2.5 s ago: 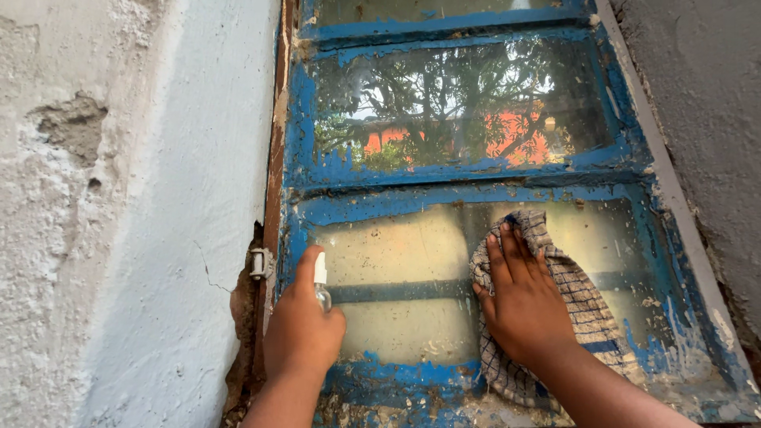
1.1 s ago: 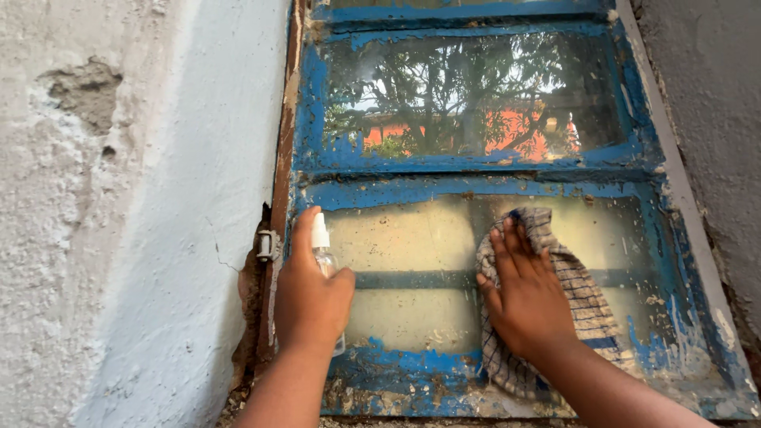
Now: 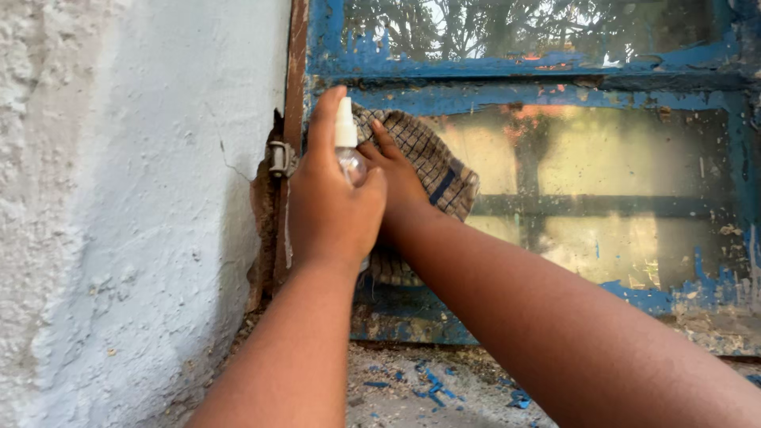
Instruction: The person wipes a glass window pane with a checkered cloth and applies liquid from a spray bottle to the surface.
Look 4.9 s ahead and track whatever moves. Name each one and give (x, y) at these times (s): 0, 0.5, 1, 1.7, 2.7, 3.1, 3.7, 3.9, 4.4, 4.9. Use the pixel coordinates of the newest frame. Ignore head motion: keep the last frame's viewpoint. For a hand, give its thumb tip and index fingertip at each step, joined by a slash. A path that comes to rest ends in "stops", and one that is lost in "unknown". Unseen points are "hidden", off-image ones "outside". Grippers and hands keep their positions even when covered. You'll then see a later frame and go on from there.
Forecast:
checkered cloth: (416, 184) (488, 189) (707, 202) (545, 196) (440, 184) (505, 187) (667, 191) (706, 186) (700, 194) (518, 205)
small clear spray bottle: (350, 172) (338, 197) (348, 201) (369, 179) (314, 191) (324, 196) (335, 203) (342, 201) (364, 200) (368, 187)
left hand: (367, 178)/(335, 99) (362, 200)/(330, 121) (366, 203)/(338, 125) (387, 185)/(361, 103) (335, 171)/(304, 132) (341, 178)/(321, 140) (354, 182)/(334, 142) (361, 186)/(343, 147) (382, 186)/(365, 145) (388, 167)/(365, 122)
right hand: (347, 200)/(340, 171) (403, 182)/(404, 119) (623, 167)/(645, 111) (469, 181)/(479, 121) (364, 185)/(357, 128) (427, 187)/(422, 130) (576, 164)/(590, 106) (614, 164)/(627, 104) (610, 160)/(638, 104) (440, 198)/(456, 137)

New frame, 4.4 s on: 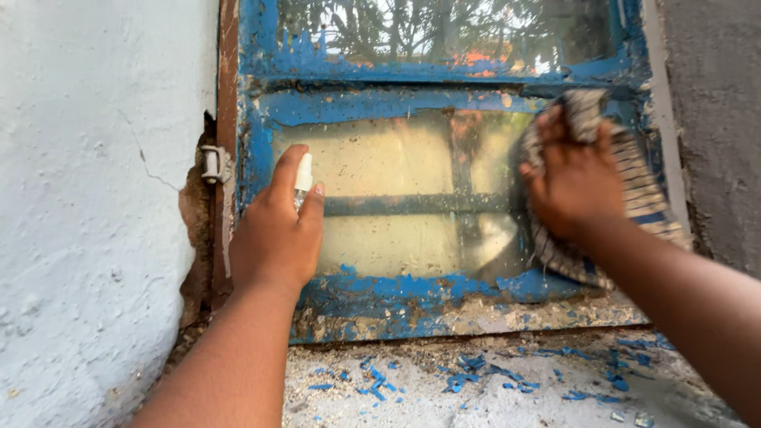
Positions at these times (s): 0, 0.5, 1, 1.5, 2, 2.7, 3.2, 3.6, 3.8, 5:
checkered cloth: (597, 190) (449, 204) (376, 223) (493, 219) (619, 230) (600, 234) (592, 249) (517, 212) (491, 219) outside
small clear spray bottle: (301, 204) (304, 192) (283, 181) (277, 192) (285, 214) (298, 206) (300, 218) (266, 131) (263, 159) outside
left hand: (319, 190)/(300, 149) (323, 172)/(298, 126) (300, 161)/(281, 105) (293, 180)/(279, 127) (308, 194)/(295, 143) (316, 184)/(300, 129) (318, 196)/(295, 152) (282, 107)/(245, 70) (286, 134)/(248, 107) outside
right hand: (527, 161)/(548, 111) (378, 199)/(391, 139) (285, 254)/(286, 205) (418, 219)/(417, 160) (555, 200)/(575, 149) (547, 205)/(556, 159) (533, 236)/(536, 192) (507, 203)/(506, 183) (488, 205)/(478, 201) outside

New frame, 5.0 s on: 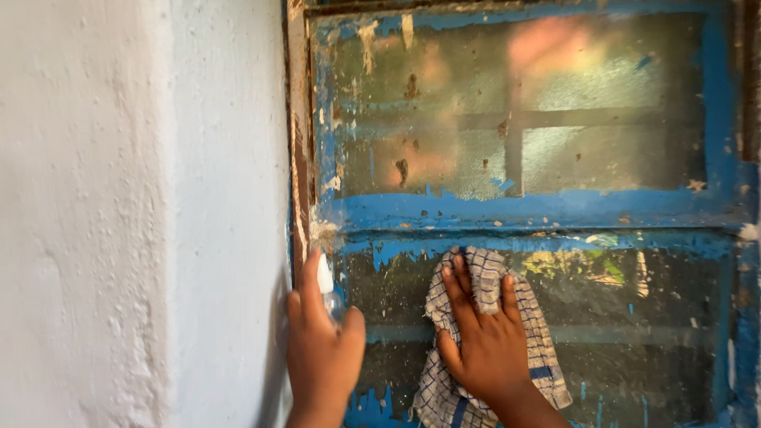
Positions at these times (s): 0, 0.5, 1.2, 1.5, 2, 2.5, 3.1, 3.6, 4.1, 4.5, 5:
checkered cloth: (490, 339) (490, 333) (492, 348) (497, 354) (496, 357) (508, 371) (563, 400) (648, 413) outside outside outside
small clear spray bottle: (328, 311) (349, 346) (348, 385) (336, 380) (342, 401) (355, 362) (414, 344) (457, 333) (486, 386) (523, 310) (575, 335)
left hand: (347, 318)/(311, 256) (366, 329)/(325, 261) (360, 379)/(332, 313) (348, 377)/(329, 315) (358, 397)/(331, 335) (367, 365)/(349, 310) (427, 343)/(411, 291) (471, 326)/(451, 277) (496, 390)/(477, 322) (534, 312)/(514, 251) (592, 341)/(571, 278)
right hand: (446, 330)/(453, 270) (445, 336)/(448, 269) (445, 341)/(449, 280) (447, 342)/(449, 282) (452, 350)/(448, 290) (467, 362)/(452, 305) (540, 373)/(534, 322) (628, 381)/(627, 326) (660, 395)/(658, 338) (687, 406)/(689, 345) (717, 417)/(719, 353)

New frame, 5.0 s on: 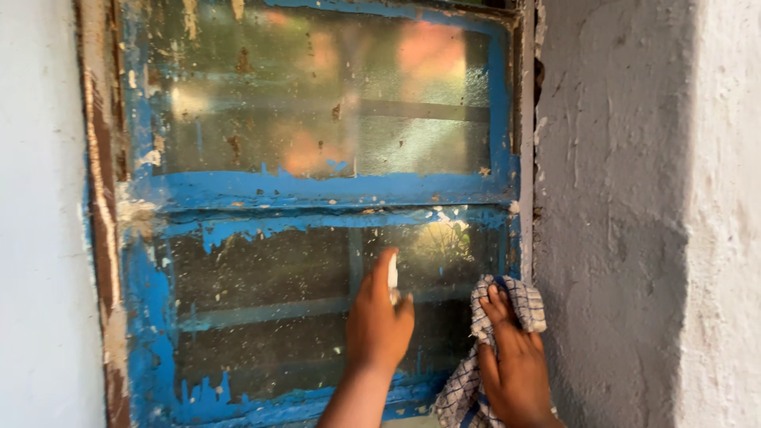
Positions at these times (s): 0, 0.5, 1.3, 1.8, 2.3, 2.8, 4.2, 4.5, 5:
checkered cloth: (493, 354) (486, 321) (241, 306) (230, 310) (327, 299) (457, 288) (217, 312) (254, 351) (392, 345)
small clear spray bottle: (394, 297) (364, 300) (134, 337) (139, 338) (179, 291) (152, 289) (132, 301) (130, 298) (133, 309)
left hand: (407, 300)/(392, 250) (378, 301)/(362, 246) (158, 326)/(115, 242) (171, 315)/(131, 249) (198, 292)/(169, 213) (174, 289)/(143, 209) (159, 290)/(138, 210) (161, 288)/(133, 208) (166, 299)/(134, 215)
right hand: (487, 345)/(488, 298) (478, 293)/(494, 257) (192, 287)/(202, 232) (170, 304)/(159, 246) (276, 294)/(277, 237) (424, 278)/(430, 228) (155, 305)/(158, 253) (199, 355)/(203, 292) (353, 340)/(363, 287)

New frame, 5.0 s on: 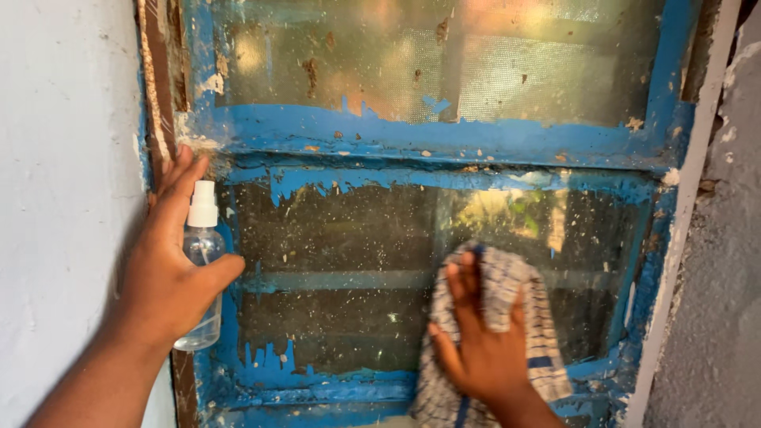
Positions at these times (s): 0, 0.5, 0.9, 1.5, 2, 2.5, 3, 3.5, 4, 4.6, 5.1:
checkered cloth: (490, 339) (577, 301) (487, 256) (342, 264) (305, 248) (304, 264) (431, 275) (577, 257) (485, 277) (347, 276) (350, 274)
small clear spray bottle: (201, 267) (205, 267) (208, 266) (203, 265) (200, 264) (199, 270) (204, 275) stops
left hand: (235, 258)/(201, 156) (241, 259)/(205, 153) (238, 258)/(208, 156) (235, 257)/(205, 158) (229, 255)/(201, 161) (230, 260)/(199, 160) (234, 267)/(210, 171) (236, 270)/(215, 176) (241, 272)/(221, 176) stops
right hand: (438, 324)/(457, 264) (541, 264)/(600, 219) (452, 205)/(519, 166) (283, 237)/(316, 165) (235, 239)/(232, 180) (228, 273)/(233, 185) (359, 269)/(373, 194) (519, 231)/(581, 180) (424, 253)/(469, 191) (286, 263)/(338, 189) (303, 259)/(332, 173)

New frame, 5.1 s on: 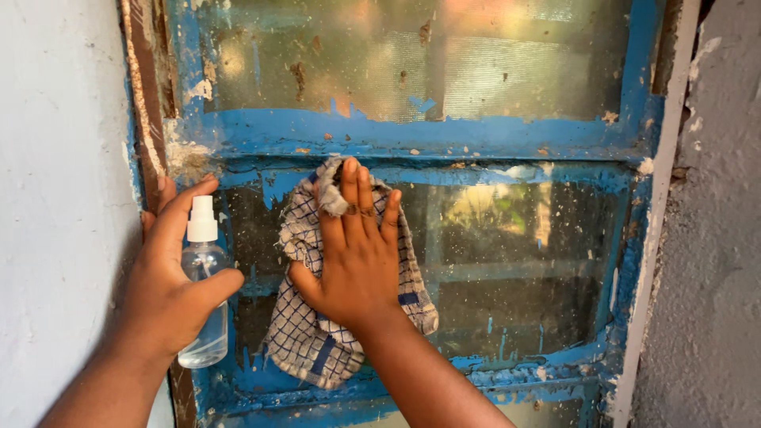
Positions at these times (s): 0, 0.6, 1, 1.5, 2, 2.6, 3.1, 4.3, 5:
checkered cloth: (345, 273) (352, 300) (401, 288) (557, 270) (314, 296) (296, 359) (278, 269) (586, 272) (349, 275)
small clear spray bottle: (203, 283) (202, 288) (206, 297) (213, 322) (203, 336) (225, 315) (182, 326) (322, 301) (233, 311)
left hand: (237, 272)/(215, 185) (234, 277)/(211, 190) (238, 285)/(218, 194) (238, 323)/(223, 222) (231, 327)/(211, 222) (253, 302)/(193, 205) (235, 290)/(154, 211) (335, 275)/(291, 225) (223, 280)/(187, 218)
right hand: (298, 261)/(324, 176) (298, 292)/(325, 209) (345, 286)/(372, 207) (522, 225)/(602, 187) (257, 272)/(293, 201) (205, 380)/(212, 309) (201, 269)/(191, 193) (549, 245)/(587, 190) (292, 255)/(339, 186)

